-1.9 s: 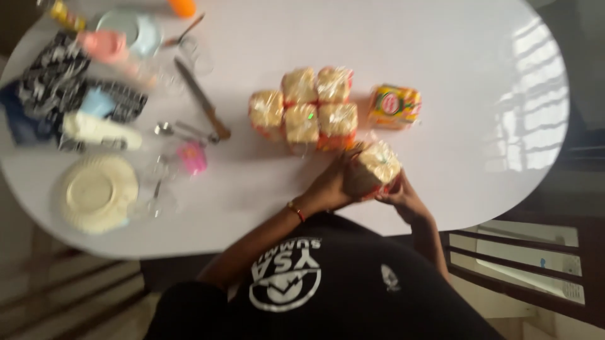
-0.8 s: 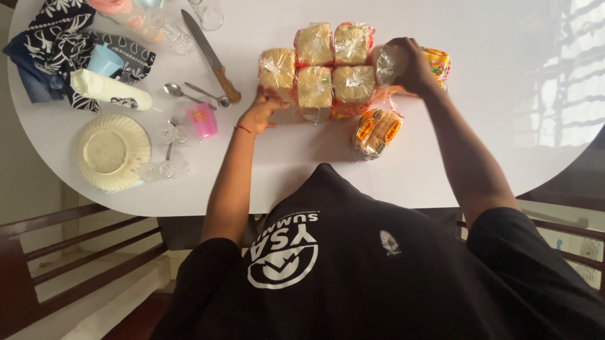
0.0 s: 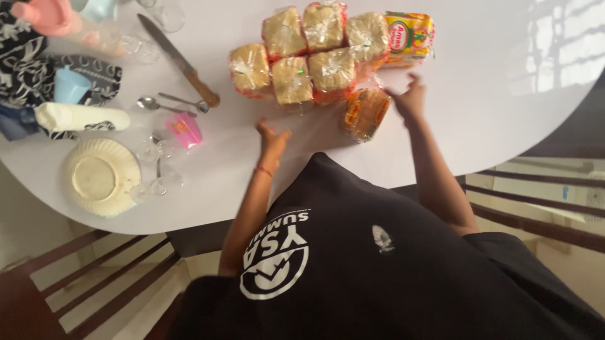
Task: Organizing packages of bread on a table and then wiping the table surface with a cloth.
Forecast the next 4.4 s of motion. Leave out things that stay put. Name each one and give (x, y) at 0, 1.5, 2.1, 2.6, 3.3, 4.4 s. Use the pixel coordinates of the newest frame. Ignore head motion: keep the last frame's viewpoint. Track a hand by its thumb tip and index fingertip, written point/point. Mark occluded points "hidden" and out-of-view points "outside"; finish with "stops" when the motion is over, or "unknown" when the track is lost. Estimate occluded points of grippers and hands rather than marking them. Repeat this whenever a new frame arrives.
small bread pack with orange and red wrapper: (365, 113) (288, 151) (281, 130) (284, 130) (317, 132) (325, 127)
small bread pack with yellow and green label: (408, 38) (409, 55) (376, 129) (323, 150) (336, 129) (344, 121)
left hand: (289, 132)/(266, 118) (298, 167)/(289, 143) (272, 142)/(282, 126) (275, 139)/(281, 125) (309, 148)/(310, 123) (310, 156)/(310, 128)
right hand: (387, 91)/(409, 74) (397, 90)/(427, 48) (380, 150)/(405, 123) (332, 161)/(335, 125) (353, 134)/(353, 120) (375, 131)/(378, 109)

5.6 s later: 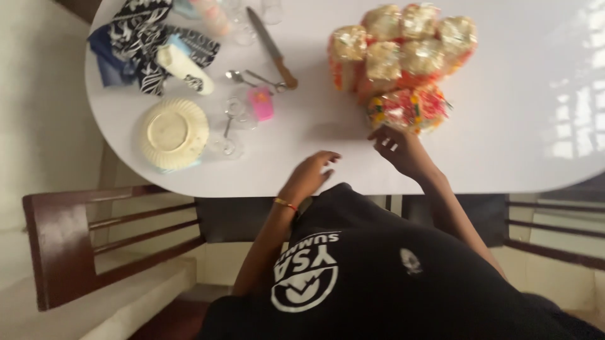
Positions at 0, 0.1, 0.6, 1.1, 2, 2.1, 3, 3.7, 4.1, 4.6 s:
blue cloth with white trim: (111, 59) (111, 59) (111, 59) (111, 59) (111, 59) (111, 59) (111, 59) (111, 59) (111, 59) (123, 54)
left hand: (333, 172)/(339, 157) (332, 176)/(339, 160) (342, 264)/(344, 248) (290, 305)/(289, 290) outside outside outside outside outside outside
right hand: (379, 146)/(372, 138) (387, 153)/(380, 146) (422, 233)/(414, 224) (352, 252)/(338, 244) (83, 278)/(77, 274) (69, 259)/(61, 255) (60, 248)/(60, 242) (6, 219)/(11, 213) outside (53, 73)/(65, 68)

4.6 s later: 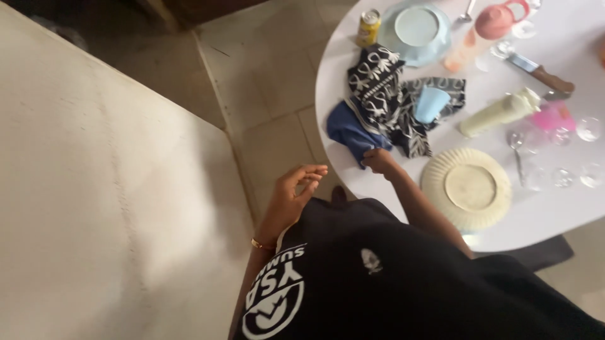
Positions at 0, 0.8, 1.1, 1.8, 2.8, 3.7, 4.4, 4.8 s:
blue cloth with white trim: (355, 132) (379, 216) (375, 269) outside outside outside outside outside
left hand: (316, 185)/(325, 170) (368, 190)/(376, 212) (372, 260)/(389, 255) outside outside outside outside outside
right hand: (362, 163)/(362, 156) (388, 244)/(383, 224) (400, 293)/(389, 270) outside outside outside outside outside

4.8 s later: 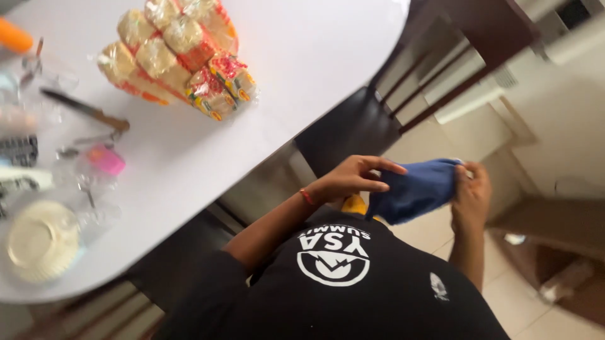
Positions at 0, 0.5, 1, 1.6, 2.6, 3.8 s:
tall bread loaf in clear and red wrapper: (212, 21) (212, 21) (212, 21) (212, 21) (208, 3) outside
blue cloth with white trim: (416, 189) (346, 49) (303, 17) outside outside outside
left hand: (388, 190)/(402, 173) (326, 56)/(321, 37) (276, 23)/(258, 5) outside (254, 8)/(233, 4) outside
right hand: (459, 168)/(460, 169) (354, 25)/(356, 4) (286, 24)/(279, 3) outside outside outside

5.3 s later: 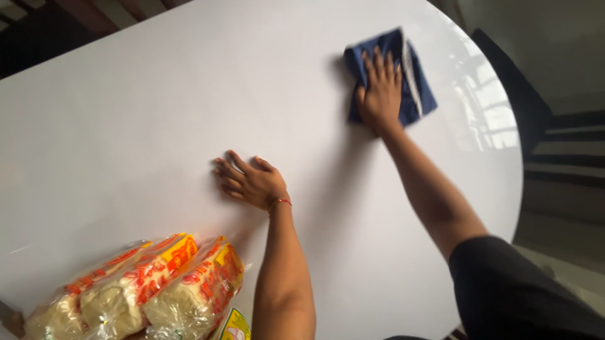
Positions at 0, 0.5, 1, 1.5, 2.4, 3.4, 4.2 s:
blue cloth with white trim: (389, 81) (400, 144) (393, 53) (390, 13) (345, 165) (393, 199) (370, 73)
right hand: (363, 88)/(369, 52) (369, 148)/(382, 116) (365, 57)/(377, 23) (362, 22)/outside (319, 164)/(320, 128) (366, 203)/(370, 173) (362, 71)/(352, 54)

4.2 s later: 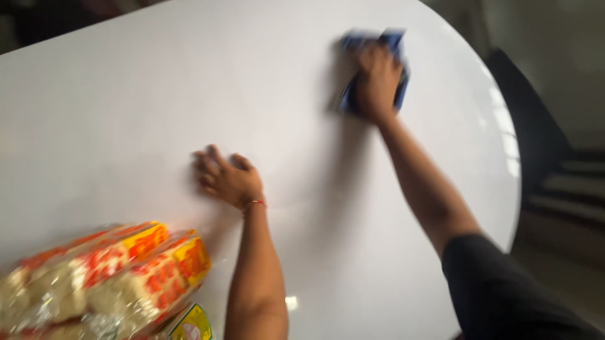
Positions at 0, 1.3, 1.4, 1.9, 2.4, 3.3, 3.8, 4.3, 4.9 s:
blue cloth with white trim: (375, 74) (470, 189) (464, 205) (401, 145) (395, 143) (444, 103) (422, 256) (469, 97) (393, 248)
left hand: (234, 157)/(210, 147) (219, 159)/(192, 151) (220, 159)/(194, 150) (225, 152)/(198, 143) (212, 166)/(188, 159) (214, 164)/(192, 154) (213, 162)/(190, 156) (220, 158)/(194, 150) (216, 163)/(188, 157)
right hand: (367, 72)/(357, 52) (463, 188)/(466, 162) (457, 204)/(462, 179) (390, 148)/(378, 123) (393, 149)/(387, 127) (437, 88)/(453, 64) (414, 259)/(415, 229) (456, 82)/(491, 64) (389, 253)/(376, 234)

